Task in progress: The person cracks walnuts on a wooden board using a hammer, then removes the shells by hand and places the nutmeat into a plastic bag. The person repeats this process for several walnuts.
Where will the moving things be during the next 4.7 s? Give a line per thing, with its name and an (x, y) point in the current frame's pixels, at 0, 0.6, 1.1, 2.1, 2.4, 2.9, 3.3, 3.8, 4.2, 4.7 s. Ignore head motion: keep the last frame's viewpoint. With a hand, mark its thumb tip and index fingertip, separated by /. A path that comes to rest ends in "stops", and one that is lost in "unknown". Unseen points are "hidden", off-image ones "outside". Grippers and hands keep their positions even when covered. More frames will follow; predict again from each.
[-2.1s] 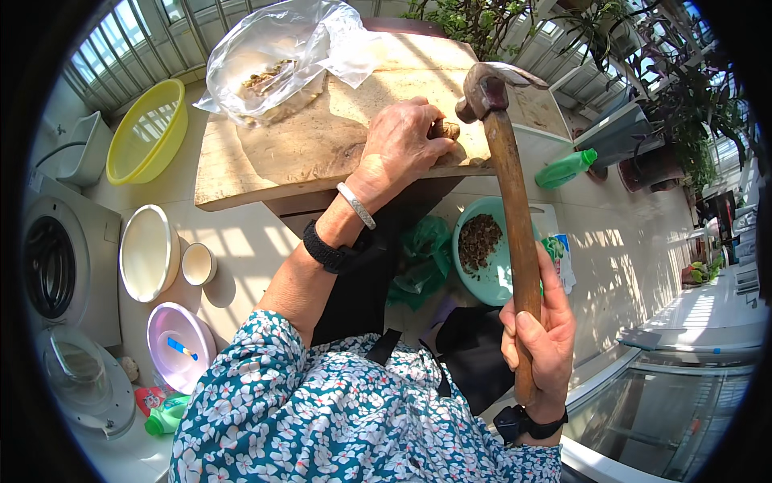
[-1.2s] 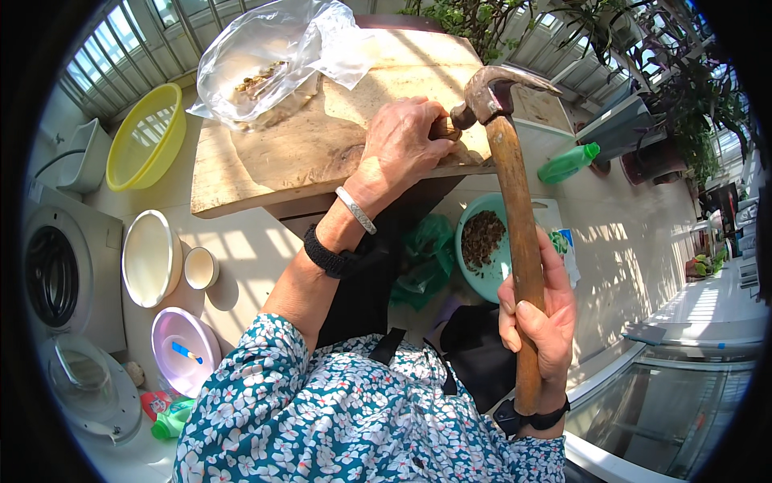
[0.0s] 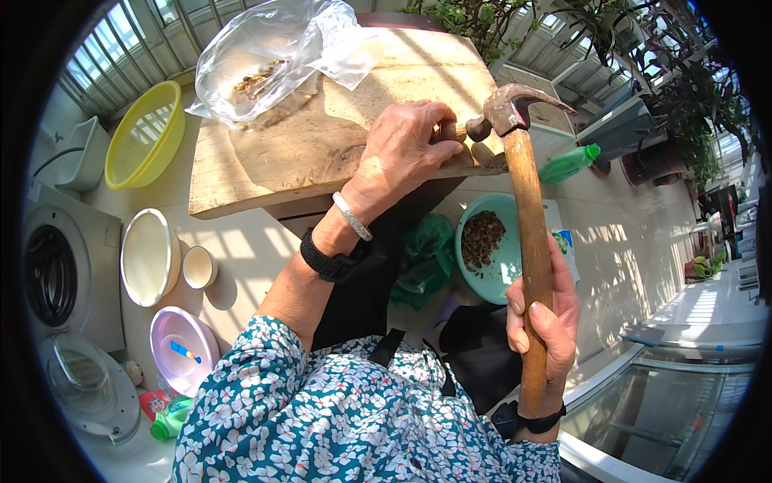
claw hammer with wooden handle: (531, 215) (524, 208) (537, 197) (534, 197) (524, 202) (547, 200) (538, 197) (527, 192) (509, 198) (517, 202)
left hand: (455, 149)/(448, 126) (454, 141)/(446, 119) (456, 137)/(445, 119) (454, 141)/(445, 123) (453, 139)/(443, 121) (454, 134)/(448, 109) (453, 136)/(446, 107) (453, 138)/(445, 119) (455, 139)/(447, 117) (460, 142)/(448, 125)
right hand: (533, 307)/(544, 233) (526, 316)/(539, 236) (525, 313)/(544, 233) (527, 315)/(545, 233) (521, 316)/(542, 234) (539, 315)/(559, 233) (537, 314)/(554, 230) (523, 318)/(544, 234) (513, 311)/(530, 234) (521, 311)/(536, 235)

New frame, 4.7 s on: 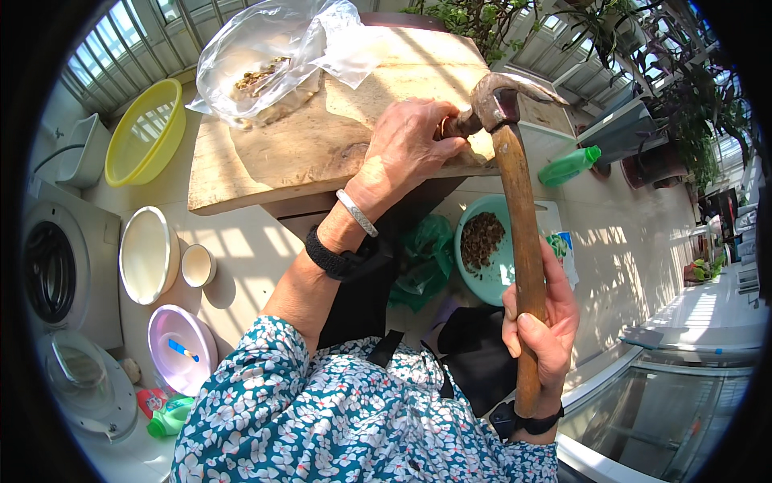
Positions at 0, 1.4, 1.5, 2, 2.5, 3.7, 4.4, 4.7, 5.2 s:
claw hammer with wooden handle: (520, 205) (523, 206) (507, 213) (535, 133) (521, 130) (485, 81) stops
left hand: (462, 144)/(450, 126) (460, 145)/(450, 126) (459, 147)/(449, 128) (450, 126)/(449, 106) (437, 114)/(435, 100) (423, 94)/(426, 99) (436, 100)/(436, 99) (437, 97)/(436, 96) (425, 81)/(427, 82)
right hand: (523, 317)/(538, 239) (517, 331)/(541, 248) (515, 330)/(535, 248) (532, 174)/(538, 121) (520, 144)/(511, 102) (456, 108)/(451, 89) (455, 114)/(446, 98) (458, 113)/(452, 102) (467, 107)/(468, 97)

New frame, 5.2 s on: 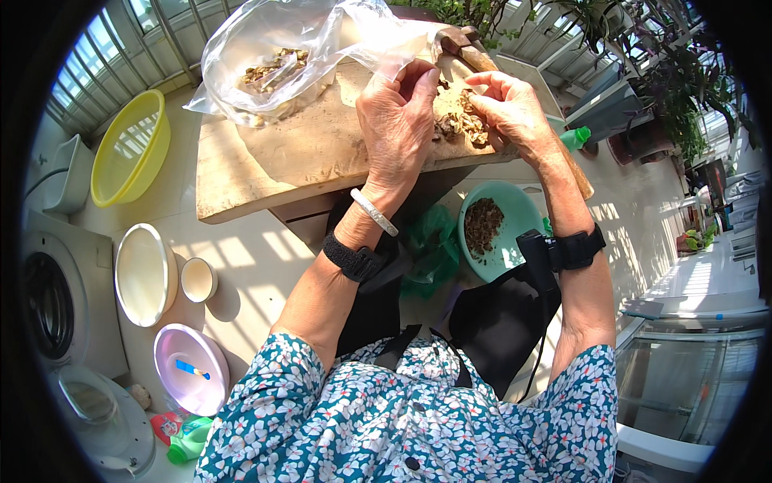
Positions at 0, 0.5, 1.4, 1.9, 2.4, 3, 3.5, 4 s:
small walnut kernel piece: hidden hidden hidden (432, 110) (429, 103) (457, 128) hidden hidden
left hand: (432, 72)/(432, 73) (409, 107)/(398, 95) (393, 113)/(388, 96) (431, 121)/(426, 106) (414, 98)/(426, 93) (445, 141)/(445, 108) (244, 61)/(234, 47) (421, 141)/(422, 118)
right hand: (469, 97)/(467, 87) (493, 84)/(481, 69) (477, 93)/(468, 88) (487, 98)/(477, 91) (455, 112)/(444, 98) (462, 124)/(457, 100) (453, 149)/(449, 104) (446, 149)/(447, 119)

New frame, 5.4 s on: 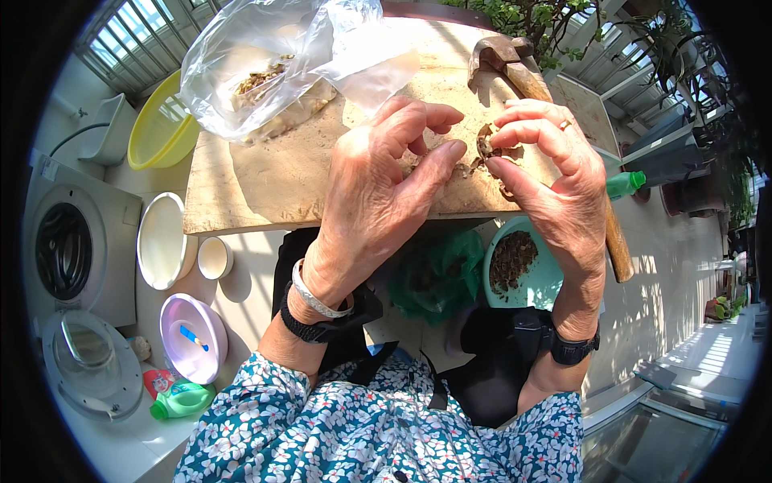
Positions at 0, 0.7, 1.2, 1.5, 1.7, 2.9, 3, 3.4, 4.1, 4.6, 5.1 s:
walnut kernel piece: (486, 145) (448, 134) (472, 131) (469, 134) (462, 139) (449, 140) (451, 143) (240, 81) hidden hidden hidden
cracked walnut piece: hidden hidden hidden hidden hidden hidden hidden (427, 148) (427, 148) (429, 137) (469, 142)
left hand: (454, 157)/(456, 123) (436, 133)/(435, 112) (424, 131)/(425, 110) (439, 148)/(449, 121) (446, 147)/(457, 128) (431, 125)/(438, 128) (439, 132)/(442, 133) (208, 110)/(200, 73) (393, 147)/(399, 127) (406, 144)/(404, 137) (457, 158)/(457, 130)
right hand: (490, 163)/(499, 144) (460, 148)/(464, 128) (472, 139)/(470, 123) (479, 142)/(467, 128) (473, 145)/(461, 133) (450, 153)/(461, 136) (462, 152)/(470, 132) (447, 165)/(449, 129) (443, 167)/(441, 145) (454, 152)/(455, 123) (483, 130)/(478, 128)

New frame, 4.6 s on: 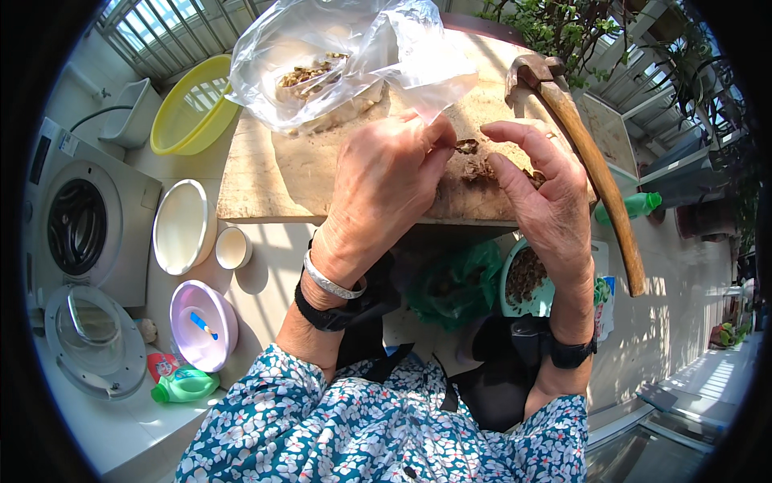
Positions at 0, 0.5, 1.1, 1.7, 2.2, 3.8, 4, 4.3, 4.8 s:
cracked walnut piece: (467, 146) (506, 154) (504, 170) (497, 160) (494, 159) (507, 166) (470, 142) (372, 92) hidden
left hand: (444, 150)/(444, 144) (495, 168)/(496, 142) (497, 180)/(496, 153) (494, 162)/(493, 147) (487, 168)/(489, 149) (484, 165)/(502, 142) (494, 176)/(509, 158) (389, 110)/(363, 87) (335, 88)/(329, 74)
right hand: (489, 162)/(492, 135) (520, 143)/(514, 141) (512, 154)/(508, 148) (510, 152)/(512, 147) (510, 140)/(504, 138) (584, 128)/(497, 107) (601, 126)/(492, 103) (594, 125)/(555, 95) (523, 162)/(520, 142)

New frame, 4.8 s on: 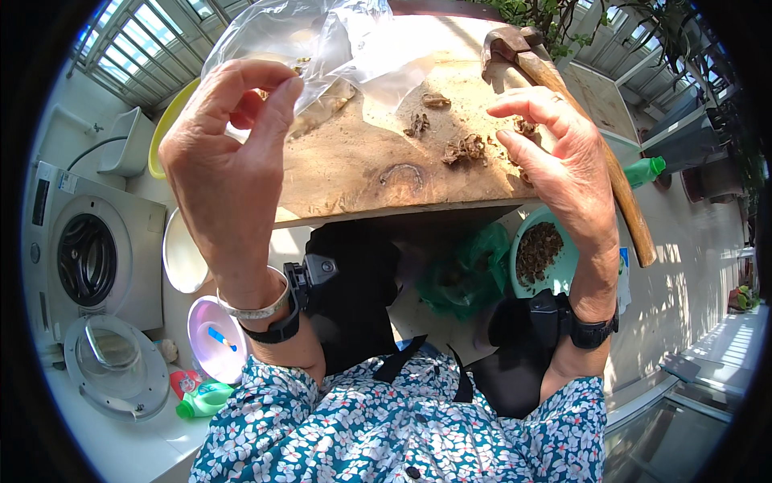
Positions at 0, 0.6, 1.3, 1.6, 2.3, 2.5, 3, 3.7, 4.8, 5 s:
cracked walnut chunk: (464, 150) (472, 144) (474, 136) (475, 124) (465, 123) (459, 121) (464, 119) (470, 114) (462, 111) (459, 111)
left hand: (295, 93)/(287, 82) (421, 156)/(419, 146) (460, 155)/(459, 134) (458, 140)/(459, 118) (462, 146)/(465, 119) (462, 141)/(463, 123) (464, 139)/(460, 118) (466, 142)/(460, 120) (462, 131)/(455, 126) (465, 133)/(460, 124)
right hand: (506, 138)/(501, 118) (484, 151)/(476, 126) (488, 145)/(482, 125) (482, 141)/(479, 120) (500, 113)/(486, 114) (491, 115)/(478, 116) (490, 113)/(482, 113) (497, 109)/(482, 104) (489, 112)/(466, 99) (482, 116)/(464, 100)

